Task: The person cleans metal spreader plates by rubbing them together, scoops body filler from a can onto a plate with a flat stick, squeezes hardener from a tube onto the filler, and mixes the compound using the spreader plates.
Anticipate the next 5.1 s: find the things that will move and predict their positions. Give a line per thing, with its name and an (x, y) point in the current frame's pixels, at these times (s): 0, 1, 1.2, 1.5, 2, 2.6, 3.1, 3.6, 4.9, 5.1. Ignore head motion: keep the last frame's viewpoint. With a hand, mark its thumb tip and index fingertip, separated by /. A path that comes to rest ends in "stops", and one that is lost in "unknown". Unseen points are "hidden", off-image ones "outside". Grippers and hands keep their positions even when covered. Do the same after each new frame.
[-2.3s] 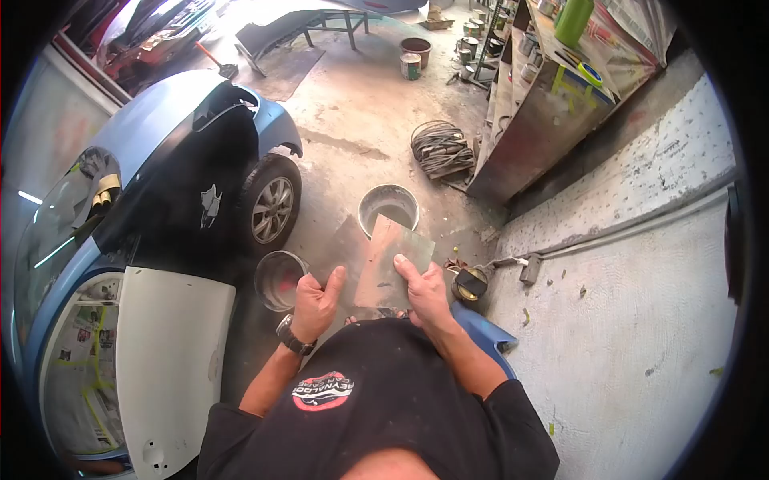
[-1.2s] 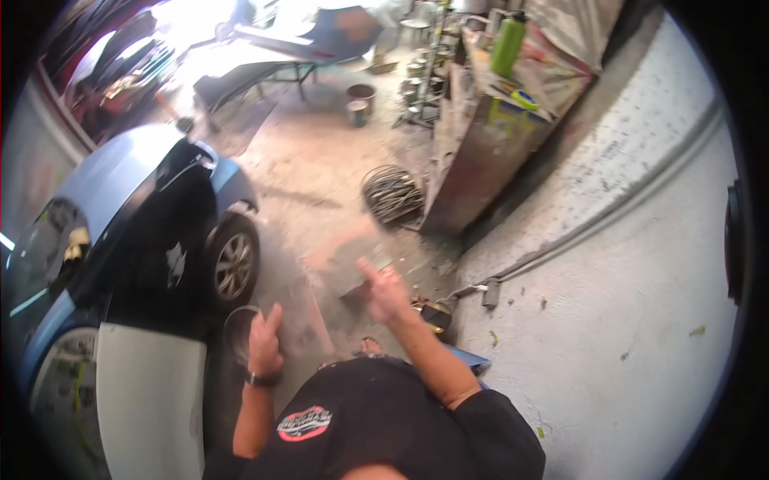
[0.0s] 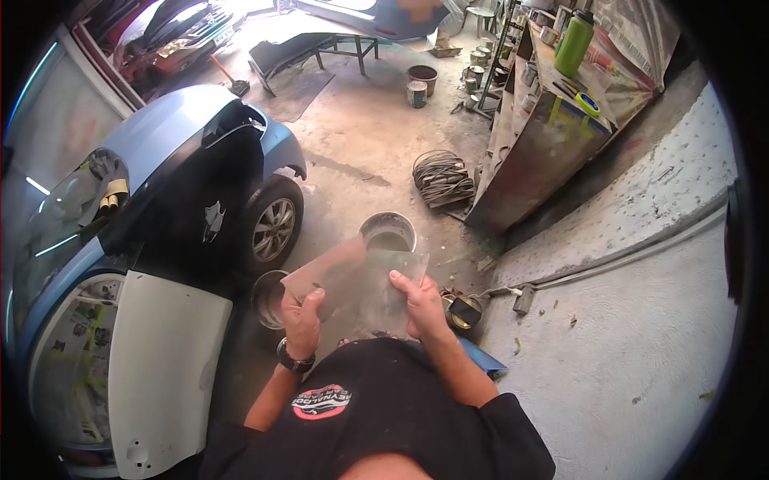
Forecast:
metal spreader plate with pink residue: (327, 276) (344, 316) (334, 300) (338, 311) (335, 311) (331, 305) (284, 355) (274, 421) (226, 423) (218, 395)
gray metal spreader plate: (390, 288) (392, 302) (393, 301) (390, 311) (390, 297) (370, 285) (337, 325) (299, 383) (244, 446) (225, 415)
left hand: (318, 289)/(317, 270) (350, 315)/(354, 308) (328, 305)/(334, 299) (338, 319)/(342, 310) (341, 319)/(344, 308) (329, 322)/(329, 298) (280, 367)/(275, 343) (285, 419)/(273, 401) (211, 449)/(211, 401) (217, 432)/(221, 386)
right hand: (394, 274)/(387, 271) (394, 286)/(390, 293) (394, 284)/(387, 290) (390, 295)/(384, 297) (394, 282)/(388, 284) (384, 288)/(374, 279) (336, 307)/(329, 310) (284, 375)/(286, 373) (257, 436)/(225, 437) (243, 409)/(214, 404)

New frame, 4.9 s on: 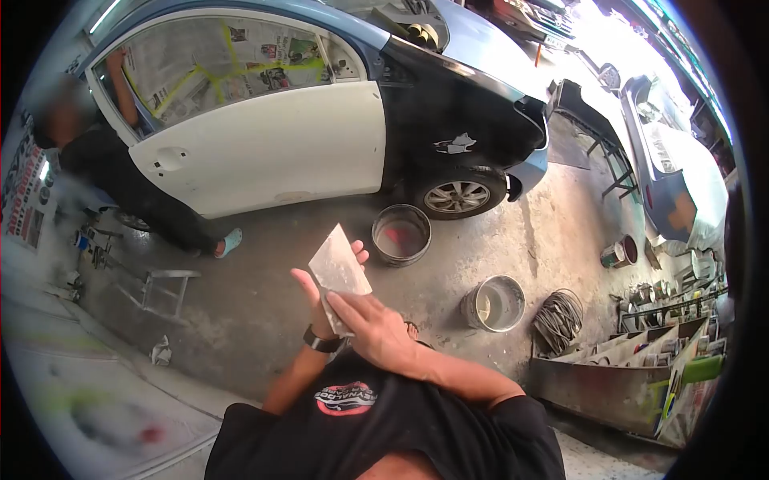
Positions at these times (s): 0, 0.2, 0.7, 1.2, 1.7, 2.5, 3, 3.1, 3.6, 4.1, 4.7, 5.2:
metal spreader plate with pink residue: (339, 271) (366, 249) (388, 252) (384, 247) (407, 270) (404, 287) (412, 296) (371, 297) (385, 248) (400, 233) (383, 251) (380, 249)
gray metal spreader plate: (335, 307) (357, 270) (401, 250) hidden hidden (461, 276) (431, 269) (423, 267) (414, 273) (405, 279) (390, 274) (412, 258)
left hand: (294, 267)/(349, 242) (325, 267)/(370, 245) (362, 260)/(386, 238) (374, 262)/(391, 245) (397, 290)/(403, 272) (394, 304)/(399, 285) (392, 301)/(420, 305) (373, 295)/(397, 302) (359, 251)/(392, 241) (370, 238)/(406, 210) (361, 268)/(387, 235) (350, 258)/(384, 223)
right hand: (353, 314)/(337, 284) (373, 285)/(366, 254) (406, 247)/(402, 227) (397, 278)/(394, 255) (444, 280)/(437, 265) (456, 279)/(453, 266) (447, 265)/(437, 252) (446, 282)/(436, 265) (413, 287)/(408, 263) (418, 287)/(410, 267) (403, 275)/(396, 255) (399, 296)/(387, 276)

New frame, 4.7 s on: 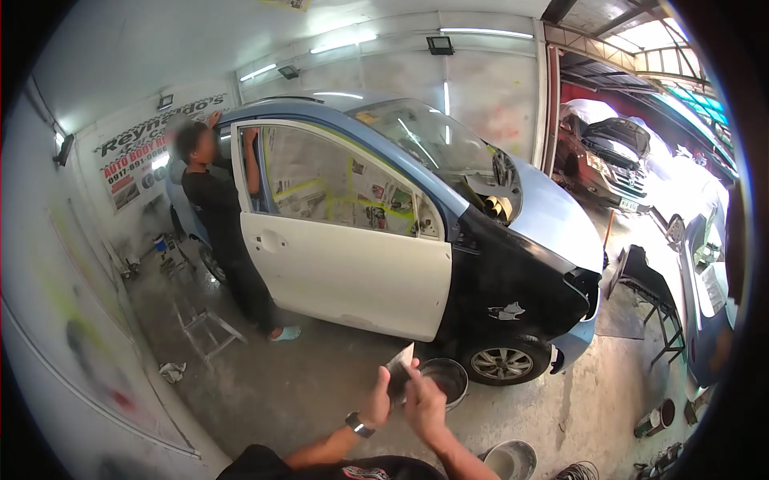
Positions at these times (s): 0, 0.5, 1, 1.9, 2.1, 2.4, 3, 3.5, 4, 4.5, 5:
metal spreader plate with pink residue: (400, 365) (398, 361) (405, 379) (401, 368) (379, 358) (422, 397) (445, 409) (423, 362) (409, 381) (397, 395) (405, 410)
gray metal spreader plate: (399, 383) (418, 374) (439, 364) (413, 398) (427, 393) (436, 395) (443, 388) (433, 407) (443, 403) (470, 399) (457, 393)
left hand: (379, 367)/(409, 357) (374, 357)/(410, 347) (402, 376)/(411, 366) (392, 379)/(392, 369) (375, 358)/(378, 355) (416, 406)/(422, 395) (438, 417)/(449, 402) (412, 375)/(418, 360) (417, 414)/(431, 403) (385, 382)/(392, 385) (399, 393)/(406, 394)
right hand: (409, 388)/(408, 371) (399, 399)/(394, 379) (436, 367)/(439, 352) (419, 389)/(417, 392) (438, 382)/(429, 386) (452, 380)/(437, 382) (454, 379)/(434, 387) (438, 397)/(439, 394) (450, 392)/(463, 384) (485, 391)/(478, 391) (456, 402)/(456, 396)

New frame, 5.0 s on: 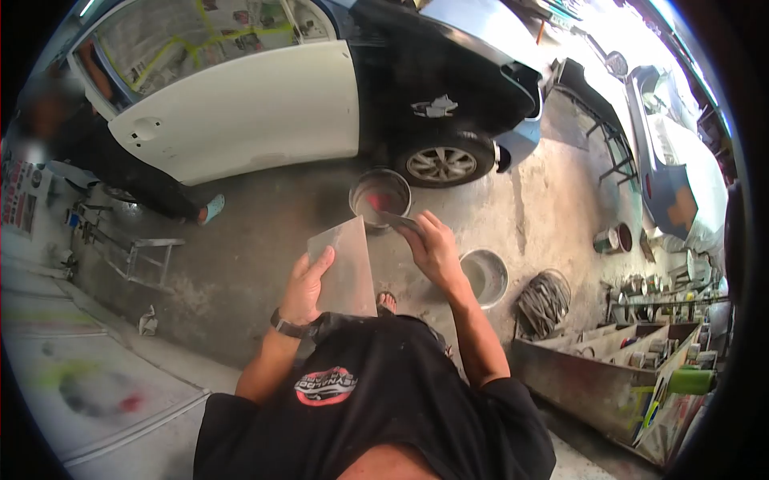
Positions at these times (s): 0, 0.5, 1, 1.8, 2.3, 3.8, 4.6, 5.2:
metal spreader plate with pink residue: (344, 268) (326, 251) (317, 250) (338, 274) (283, 252) (322, 235) (307, 240) (291, 243)
gray metal spreader plate: (404, 226) (369, 256) (329, 291) (361, 205) (327, 305) (308, 265) (369, 265) (371, 241)
left hand: (327, 248)/(338, 244) (320, 248)/(328, 245) (269, 241)/(325, 211) (312, 261)/(326, 241) (227, 246)/(275, 213) (317, 263)/(318, 239) (306, 260)/(308, 248) (289, 249)/(291, 238)
right hand: (406, 237)/(403, 231) (394, 251)/(394, 249) (344, 304)/(329, 275) (362, 216)/(361, 202) (346, 301)/(322, 278) (331, 261)/(314, 241) (367, 241)/(372, 242) (372, 253)/(378, 249)

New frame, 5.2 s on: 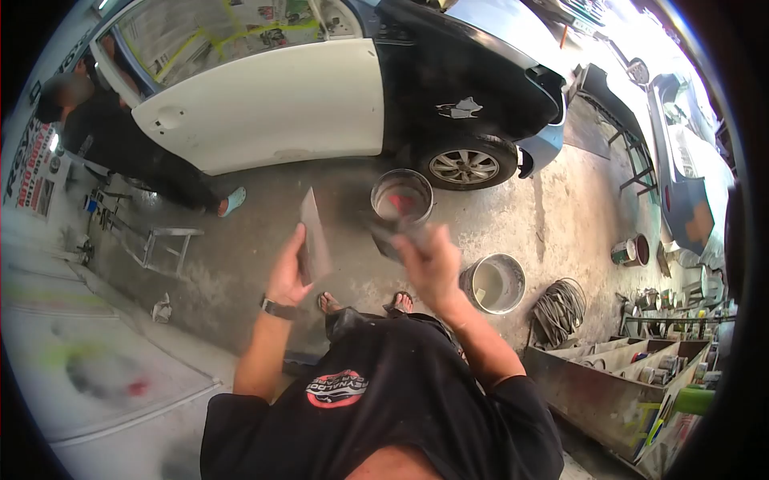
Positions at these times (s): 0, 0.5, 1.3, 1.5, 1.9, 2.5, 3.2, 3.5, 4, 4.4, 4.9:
metal spreader plate with pink residue: (314, 236) (323, 265) (327, 274) (311, 275) (299, 295) (276, 249) (315, 232) (394, 208) (418, 215) (376, 223) (314, 235)
gray metal spreader plate: (394, 238) (360, 243) (397, 215) (370, 242) (328, 280) (366, 253) (302, 180) (282, 191) (291, 202) (323, 189) (318, 188)
left hand: (311, 242)/(314, 231) (350, 277)/(362, 271) (321, 249)/(338, 260) (319, 264)/(342, 275) (328, 301)/(348, 283) (261, 235)/(269, 225) (280, 236)/(303, 233) (275, 221)/(258, 202) (278, 213)/(285, 185) (275, 207)/(339, 168) (281, 203)/(336, 175)
right hand: (395, 250)/(401, 246) (389, 251)/(379, 236) (393, 235)/(391, 220) (376, 220)/(375, 213) (325, 277)/(325, 260) (373, 246)/(366, 243) (352, 266)/(337, 265) (412, 236)/(406, 225) (442, 224)/(438, 210) (354, 252)/(341, 219) (342, 240)/(327, 207)

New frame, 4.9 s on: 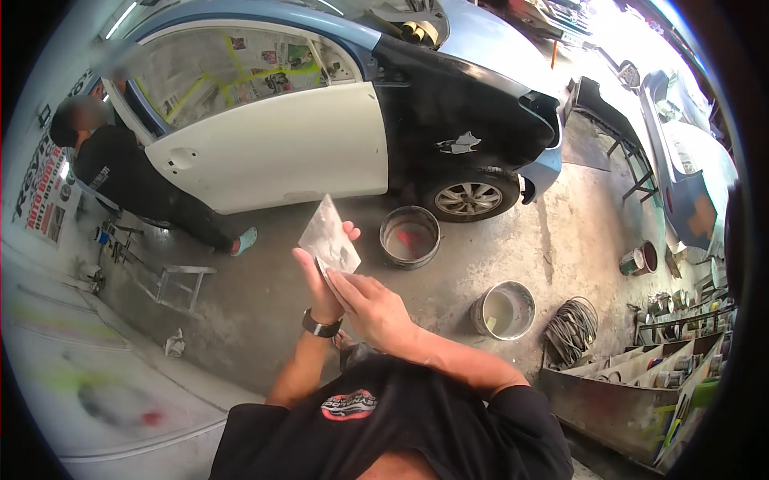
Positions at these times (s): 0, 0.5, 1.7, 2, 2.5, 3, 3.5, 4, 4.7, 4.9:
metal spreader plate with pink residue: (328, 281) (373, 216) (411, 283) (423, 281) (454, 269) (424, 243) (444, 254) (424, 288) (404, 262) (367, 230)
gray metal spreader plate: (329, 238) (354, 263) (367, 305) (338, 278) (336, 270) (370, 278) (364, 261) (357, 242) (389, 304) (386, 279)
left hand: (296, 253)/(345, 224) (326, 266)/(334, 248) (361, 317)/(357, 297) (321, 282)/(329, 272) (313, 273)/(322, 260) (338, 268)/(363, 260) (385, 303)/(391, 289) (348, 233)/(345, 216) (380, 268)/(383, 269) (353, 253)/(357, 252)
right hand: (354, 284)/(338, 256) (378, 216)/(376, 202) (426, 255)/(414, 253) (440, 255)/(428, 251) (471, 256)/(462, 250) (459, 240)/(439, 232) (465, 244)/(452, 244) (436, 270)/(418, 267) (447, 249)/(435, 244) (402, 288)/(391, 283)

